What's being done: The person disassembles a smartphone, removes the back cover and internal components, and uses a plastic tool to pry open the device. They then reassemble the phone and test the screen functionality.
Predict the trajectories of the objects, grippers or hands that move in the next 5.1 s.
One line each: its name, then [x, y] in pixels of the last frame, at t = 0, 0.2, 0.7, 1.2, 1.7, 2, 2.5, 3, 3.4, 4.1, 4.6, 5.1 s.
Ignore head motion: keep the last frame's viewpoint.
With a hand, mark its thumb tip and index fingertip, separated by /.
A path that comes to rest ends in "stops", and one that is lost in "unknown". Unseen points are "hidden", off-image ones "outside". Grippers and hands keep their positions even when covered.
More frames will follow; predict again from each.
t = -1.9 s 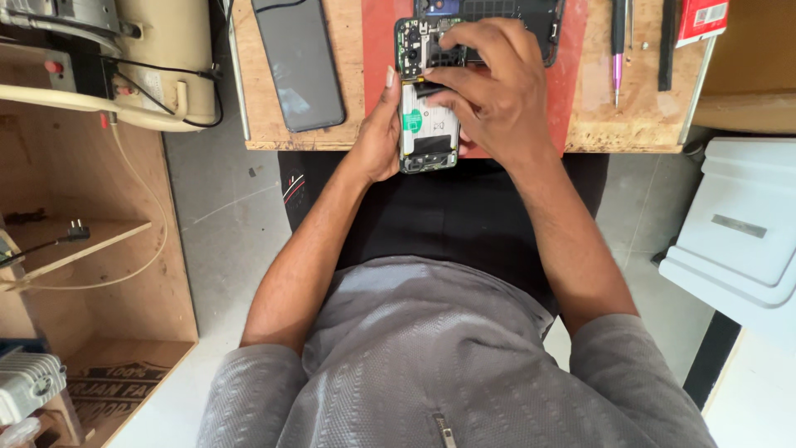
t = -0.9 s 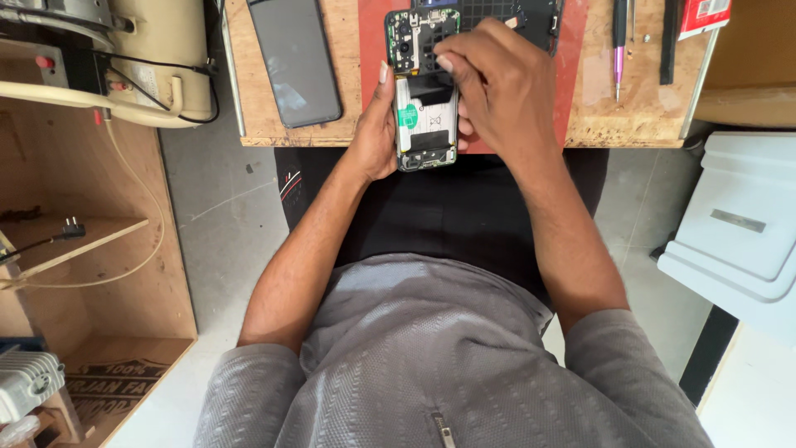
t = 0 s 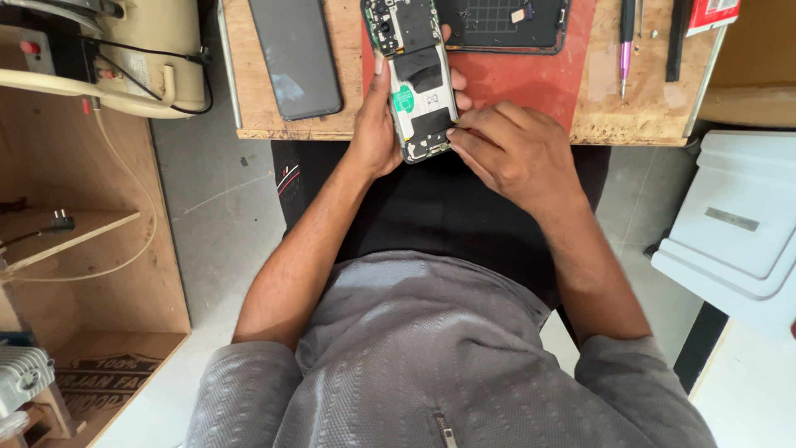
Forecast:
smartphone with exposed battery and circuits: [415, 81] [416, 81] [418, 78] [416, 79] [415, 79] [414, 76] [406, 78] [402, 75] [399, 74] [418, 76] [403, 101] [392, 103]
small black speaker module: [428, 138] [429, 136] [435, 138] [435, 138] [436, 138] [434, 149] [583, 4] [531, 7] [533, 17] stops
left hand: [374, 56]/[439, 28] [376, 58]/[438, 28] [382, 63]/[436, 26] [382, 63]/[432, 26] [379, 66]/[431, 24] [380, 66]/[433, 23] [359, 60]/[437, 21] [353, 59]/[430, 20] [356, 65]/[423, 22] [412, 52]/[412, 39] [417, 72]/[410, 56] [423, 89]/[395, 59]
right hand: [456, 148]/[455, 133] [454, 148]/[458, 135] [458, 141]/[460, 135] [457, 140]/[462, 133] [454, 134]/[457, 110] [457, 135]/[456, 117] [594, 17]/[606, 19] [544, 22]/[543, 11] [554, 28]/outside [453, 90]/[456, 63] [458, 113]/[446, 101] [442, 117]/[432, 113]

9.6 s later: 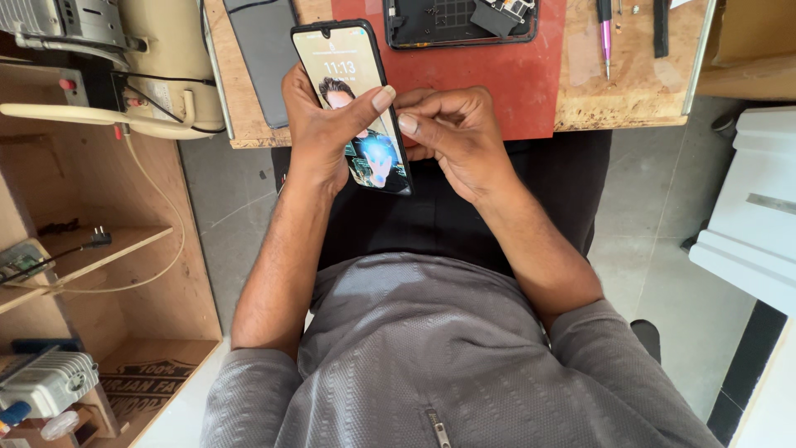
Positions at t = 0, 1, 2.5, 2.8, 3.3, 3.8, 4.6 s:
left hand: [389, 91]/[362, 71] [389, 91]/[362, 68] [388, 89]/[361, 69] [388, 89]/[362, 69] [387, 90]/[362, 68] [386, 89]/[361, 69] [370, 78]/[352, 60]

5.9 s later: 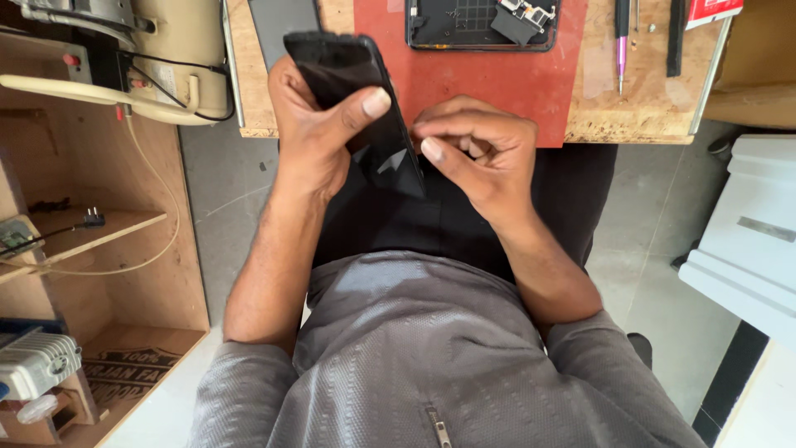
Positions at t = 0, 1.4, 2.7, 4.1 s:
smartphone with exposed battery and circuits: [363, 118] [376, 141] stops
left hand: [388, 95]/[364, 71] [403, 130]/[378, 99] [405, 125]/[371, 85] [403, 125]/[369, 87]
right hand: [428, 145]/[423, 130] [426, 170]/[423, 166] stops

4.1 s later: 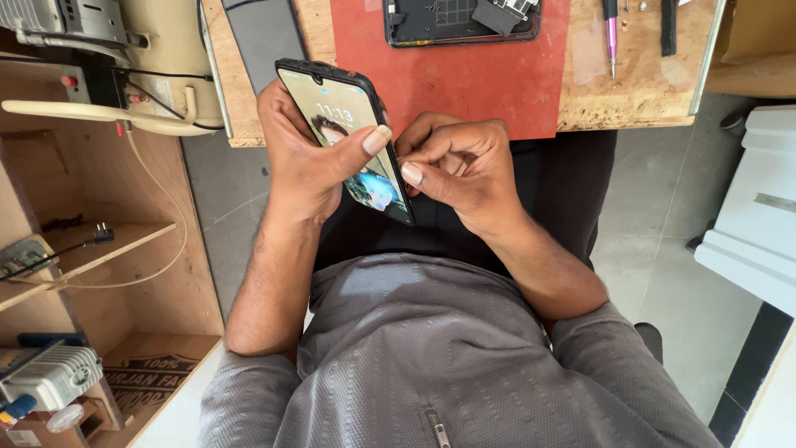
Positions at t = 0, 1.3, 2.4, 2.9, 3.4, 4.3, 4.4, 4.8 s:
smartphone with exposed battery and circuits: [354, 146] [366, 112] [377, 107] [366, 99] [393, 81] [413, 42] [406, 47] [415, 33]
left hand: [382, 131]/[347, 94] [348, 75]/[359, 55] [294, 67]/[361, 46] [274, 60]/[330, 35] [345, 57]/[364, 37] [366, 68]/[387, 10] [362, 46]/[418, 5] [354, 18]/outside
right hand: [409, 170]/[407, 167] [423, 120]/[403, 110] [400, 121]/[399, 98] [403, 126]/[388, 88] [453, 84]/[412, 67] [432, 123]/[434, 65] [409, 121]/[430, 66] [502, 66]/[499, 49]

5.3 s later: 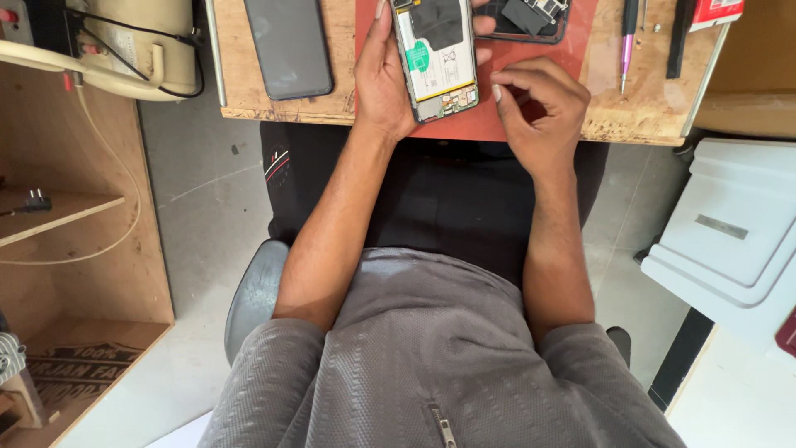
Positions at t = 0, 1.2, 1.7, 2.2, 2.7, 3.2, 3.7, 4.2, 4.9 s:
smartphone with exposed battery and circuits: [434, 31] [489, 23] [433, 34] [433, 38] [438, 41] [453, 47] [439, 43] [433, 47] [431, 54]
left hand: [377, 4]/outside outside/[459, 8] [381, 1]/outside [358, 1]/[475, 4] [369, 20]/[486, 18] [403, 32]/[492, 21] [362, 12]/[490, 15] [352, 5]/[489, 13] [349, 15]/[490, 15]
right hand: [492, 71]/[492, 59] [489, 98]/[483, 94] [458, 122]/[471, 79] [484, 103]/[493, 88] [483, 106]/[491, 92] [480, 101]/[486, 88] [495, 104]/[497, 89] [503, 111]/[500, 99] [510, 124]/[510, 107]

